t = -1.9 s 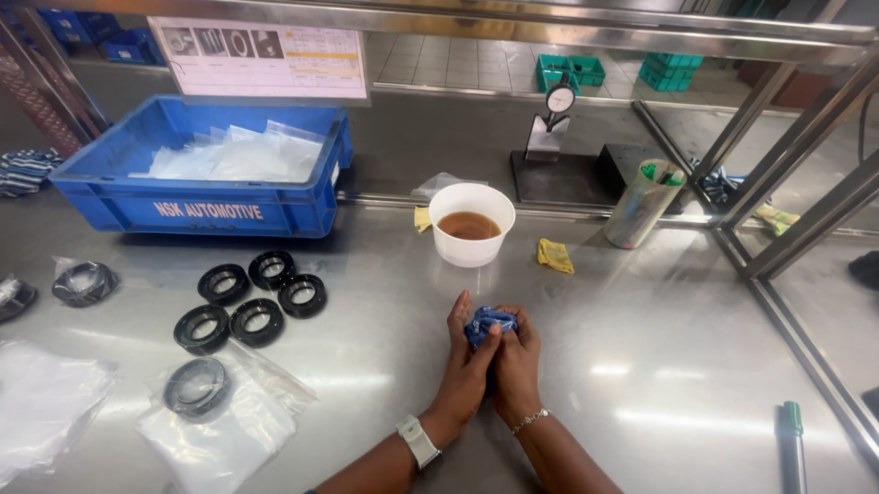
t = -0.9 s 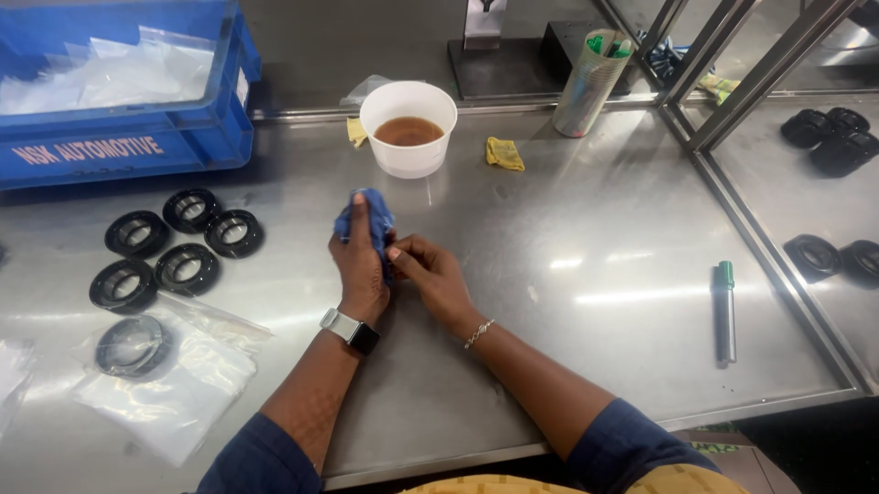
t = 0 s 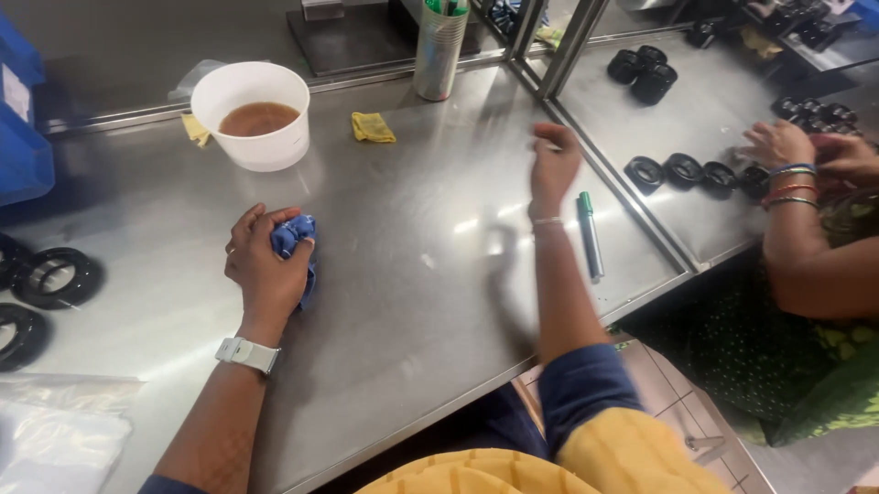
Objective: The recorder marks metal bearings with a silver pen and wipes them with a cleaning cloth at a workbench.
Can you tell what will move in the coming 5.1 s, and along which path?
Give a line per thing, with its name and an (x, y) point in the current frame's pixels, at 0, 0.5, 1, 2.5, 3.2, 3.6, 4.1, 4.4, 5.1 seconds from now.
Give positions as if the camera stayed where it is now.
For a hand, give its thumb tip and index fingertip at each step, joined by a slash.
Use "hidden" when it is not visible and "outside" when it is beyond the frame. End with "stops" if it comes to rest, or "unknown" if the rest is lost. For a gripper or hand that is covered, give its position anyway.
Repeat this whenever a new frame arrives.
black ring bearing: (644, 173) (644, 173) (633, 167) (325, 224) stops
black ring bearing: (718, 177) (718, 177) (718, 177) (681, 163) (482, 178) (385, 204) stops
black ring bearing: hidden (699, 133) (699, 133) (699, 133) (699, 133) (699, 133) (662, 157) (650, 157) (411, 189)
left hand: (308, 244)/(294, 217) (315, 251)/(304, 226) (322, 260)/(309, 229) (328, 252)/(302, 216) (323, 251)/(297, 218) (326, 250)/(301, 216) (327, 252)/(301, 219) (327, 255)/(299, 221) (313, 252)/(288, 223)
right hand: (539, 141)/(537, 128) (648, 202)/(662, 161) (632, 181)/(637, 171) (686, 191)/(701, 164) (507, 191)/(496, 167) (587, 152)/(582, 123) (650, 173)/(673, 162) (647, 167)/(658, 163) (420, 202)/(433, 194)

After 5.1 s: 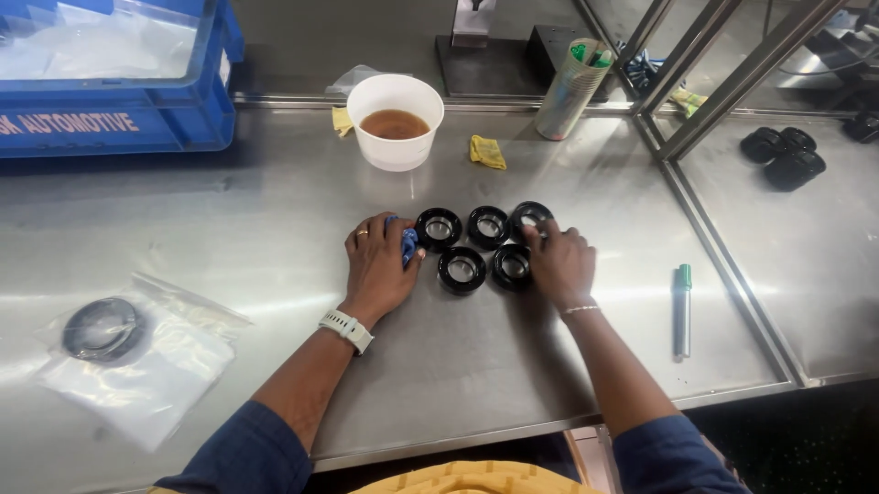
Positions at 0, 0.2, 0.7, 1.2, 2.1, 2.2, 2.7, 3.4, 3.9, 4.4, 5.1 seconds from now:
blue patterned cloth: (407, 242) (399, 241) (382, 237) (302, 295) stops
silver marker pen: (683, 317) (683, 317) (683, 317) (599, 297) (455, 187) (538, 151) (457, 183) (431, 182) (473, 211) (495, 206) (507, 196)
green marker cap: (683, 276) (683, 276) (683, 276) (577, 254) (421, 247) (416, 260) (350, 215) stops
black ring bearing: (489, 226) (478, 231) (455, 269) stops
black ring bearing: (512, 266) (488, 273) (475, 315) stops
black ring bearing: (530, 221) (516, 221) (486, 241) stops
left hand: (423, 253)/(410, 223) (416, 238)/(404, 230) (401, 232)/(387, 229) (399, 253)/(378, 241) (406, 216)/(408, 263) (404, 221)/(405, 264) (357, 191)/(363, 223) (352, 192)/(362, 220) (356, 194)/(366, 219) stops
right hand: (525, 234)/(539, 230) (486, 238)/(521, 227) (535, 286)/(542, 257) (598, 291)/(592, 278) (428, 185)/(437, 206) (554, 122)/(547, 130) (434, 189)/(451, 194) (411, 198)/(431, 187) (450, 223)/(466, 213) (464, 218)/(481, 211) (490, 204)/(507, 198)

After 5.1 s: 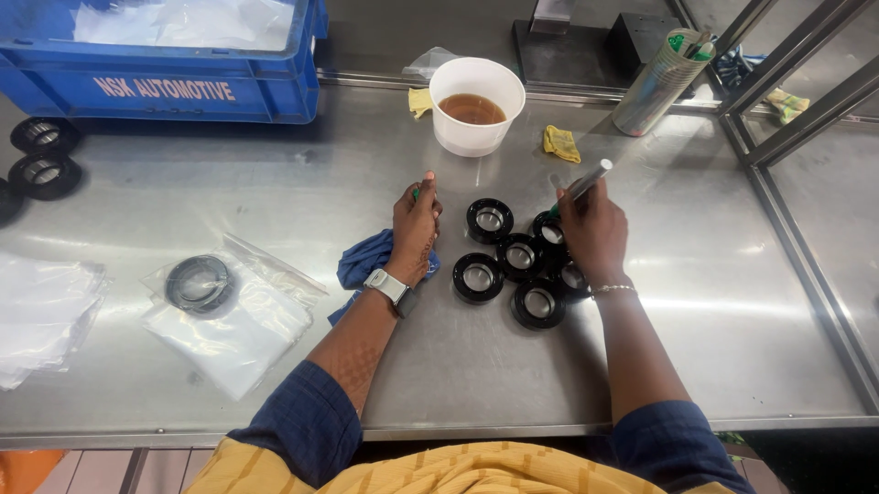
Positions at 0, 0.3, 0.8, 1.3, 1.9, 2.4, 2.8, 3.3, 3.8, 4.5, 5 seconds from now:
silver marker pen: (581, 187) (623, 210) (601, 231) (566, 257) (554, 231) (492, 232) (580, 211) (535, 235) (463, 187) (453, 177) (458, 175)
green marker cap: (415, 195) (417, 194) (420, 194) (420, 194) (422, 194) (421, 196) (453, 216) (482, 238) (442, 215) stops
black ring bearing: hidden hidden hidden hidden hidden hidden hidden hidden outside outside (835, 276)
left hand: (433, 173)/(435, 201) (433, 174)/(436, 201) (438, 174)/(438, 203) (436, 174)/(435, 204) (437, 176)/(436, 205) (435, 175)/(434, 208) (475, 218)/(457, 226) (509, 247)/(489, 242) (469, 220)/(459, 228) (465, 218)/(449, 233) (468, 216)/(451, 230)
right hand: (562, 193)/(581, 189) (598, 212)/(614, 212) (579, 234)/(598, 232) (541, 262)/(556, 257) (527, 237)/(545, 230) (470, 245)/(488, 236) (542, 207)/(551, 204) (498, 237)/(520, 224) (723, 229)/(750, 201) outside (826, 295)/(844, 285)

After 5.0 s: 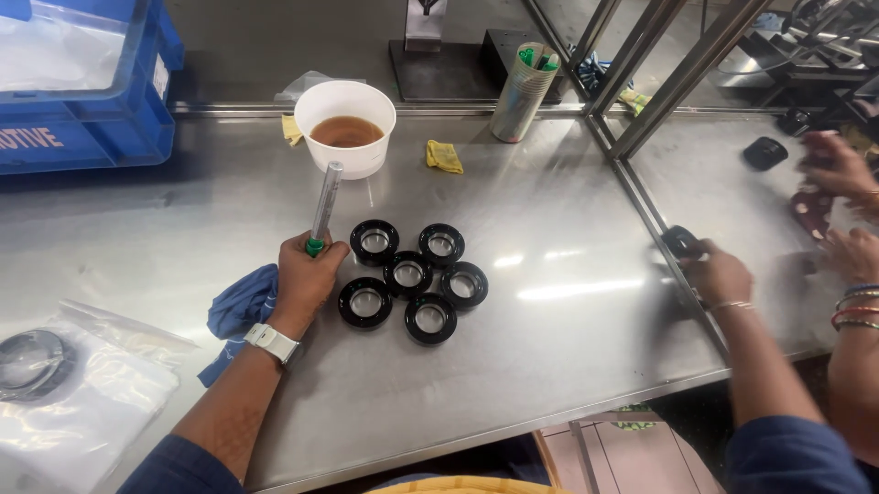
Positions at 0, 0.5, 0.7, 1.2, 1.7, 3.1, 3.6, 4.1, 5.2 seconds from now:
silver marker pen: (325, 206) (338, 224) (343, 239) (417, 203) (430, 215) (423, 247) (311, 296) (519, 223) hidden
green marker cap: (315, 247) (330, 251) (340, 256) (348, 259) (291, 236) (337, 259) (369, 274) (531, 204) (582, 212)
small yellow cloth: (444, 156) (444, 156) (444, 156) (444, 156) (444, 156) (444, 156) (444, 156) (444, 156) (352, 87)
black ring bearing: (683, 244) (502, 244) (470, 247) stops
left hand: (345, 245)/(328, 262) (353, 246)/(342, 262) (360, 251)/(359, 247) (366, 265)/(352, 271) (318, 230)/(297, 251) (353, 251)/(338, 254) (391, 277)/(384, 269) (348, 235)/(329, 204) (310, 217)/(301, 201)
right hand: (682, 261)/(694, 250) (505, 257)/(511, 252) (468, 272)/(471, 256) (483, 194)/(482, 190) (464, 213)/(477, 211) (473, 237)/(483, 230) (378, 278)/(388, 263) (539, 224)/(528, 207) (350, 89)/(358, 73)

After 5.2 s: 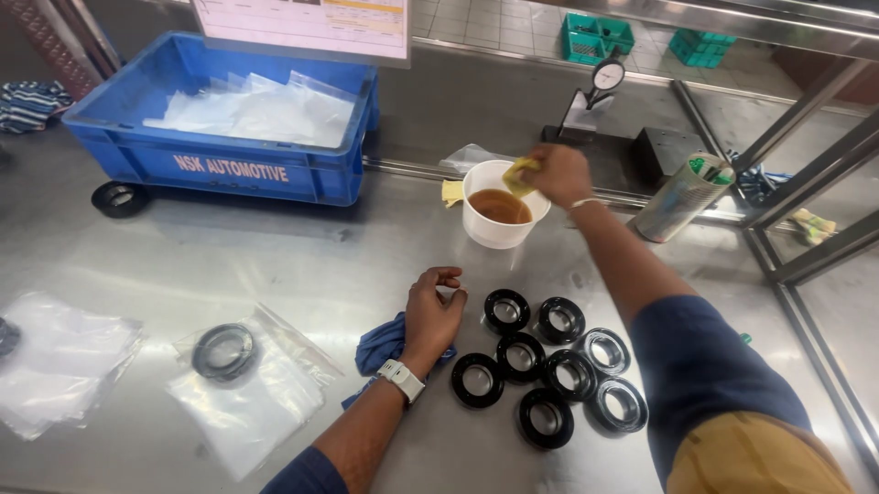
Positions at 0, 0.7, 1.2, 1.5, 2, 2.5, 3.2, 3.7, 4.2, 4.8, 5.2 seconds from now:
small yellow cloth: (521, 174) (481, 195) (476, 203) (479, 193) (511, 190) (542, 306) (533, 325) (528, 320) (546, 304) (524, 329) (500, 324)
black ring bearing: (505, 310) (505, 310) (505, 310) (516, 308) (512, 306) (516, 298) (547, 350) (529, 342) (320, 265) (220, 247) (220, 247)
black ring bearing: (477, 380) (477, 380) (477, 380) (477, 380) (477, 380) (477, 380) (477, 380) (477, 380) (477, 380) (470, 376) (512, 359)
left hand: (462, 291)/(457, 273) (458, 308)/(450, 304) (473, 366)/(445, 356) (510, 335)/(517, 283) (538, 332)/(517, 286) (524, 310)/(514, 267) (536, 388)/(548, 305) (517, 296)/(506, 311) (331, 260)/(313, 233) (477, 367)/(465, 324) (509, 346)/(480, 292)
right hand: (518, 176)/(528, 162) (479, 205)/(491, 196) (482, 210)/(482, 193) (484, 199)/(489, 183) (518, 181)/(522, 172) (543, 293)/(543, 276) (542, 312)/(539, 280) (530, 314)/(529, 278) (550, 296)/(563, 269) (527, 311)/(523, 297) (507, 323)/(505, 295)

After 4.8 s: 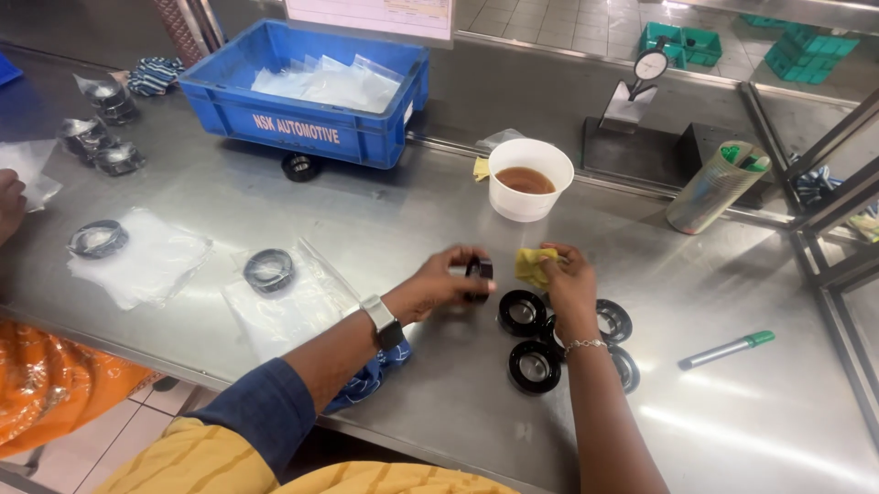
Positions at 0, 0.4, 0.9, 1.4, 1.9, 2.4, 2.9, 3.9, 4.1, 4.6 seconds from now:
small yellow cloth: (536, 265) (516, 260) (511, 271) (552, 252) (573, 252) (527, 261) (521, 269) (530, 273) (501, 285) (519, 268)
black ring bearing: (478, 279) (512, 262) (497, 268) (368, 202) (295, 185) stops
black ring bearing: (522, 312) (522, 312) (522, 312) (522, 312) (522, 300) (527, 261) (520, 270) (316, 208) (304, 211) (304, 211)
black ring bearing: (566, 280) (566, 280) (566, 280) (566, 280) (566, 280) hidden hidden (575, 283) (529, 266) (518, 261)
left hand: (490, 288)/(486, 259) (520, 276)/(503, 233) (515, 270)/(504, 259) (382, 212)/(371, 188) (527, 326)/(530, 282) (534, 284)/(527, 238) (525, 300)/(530, 242) (371, 221)/(360, 185) (469, 282)/(477, 221) (515, 290)/(536, 252)
right hand: (544, 256)/(543, 246) (524, 265)/(527, 243) (516, 266)/(520, 241) (560, 251)/(577, 231) (585, 252)/(603, 239) (542, 261)/(549, 237) (537, 267)/(541, 241) (548, 268)/(546, 267) (521, 271)/(516, 267) (532, 270)/(548, 251)

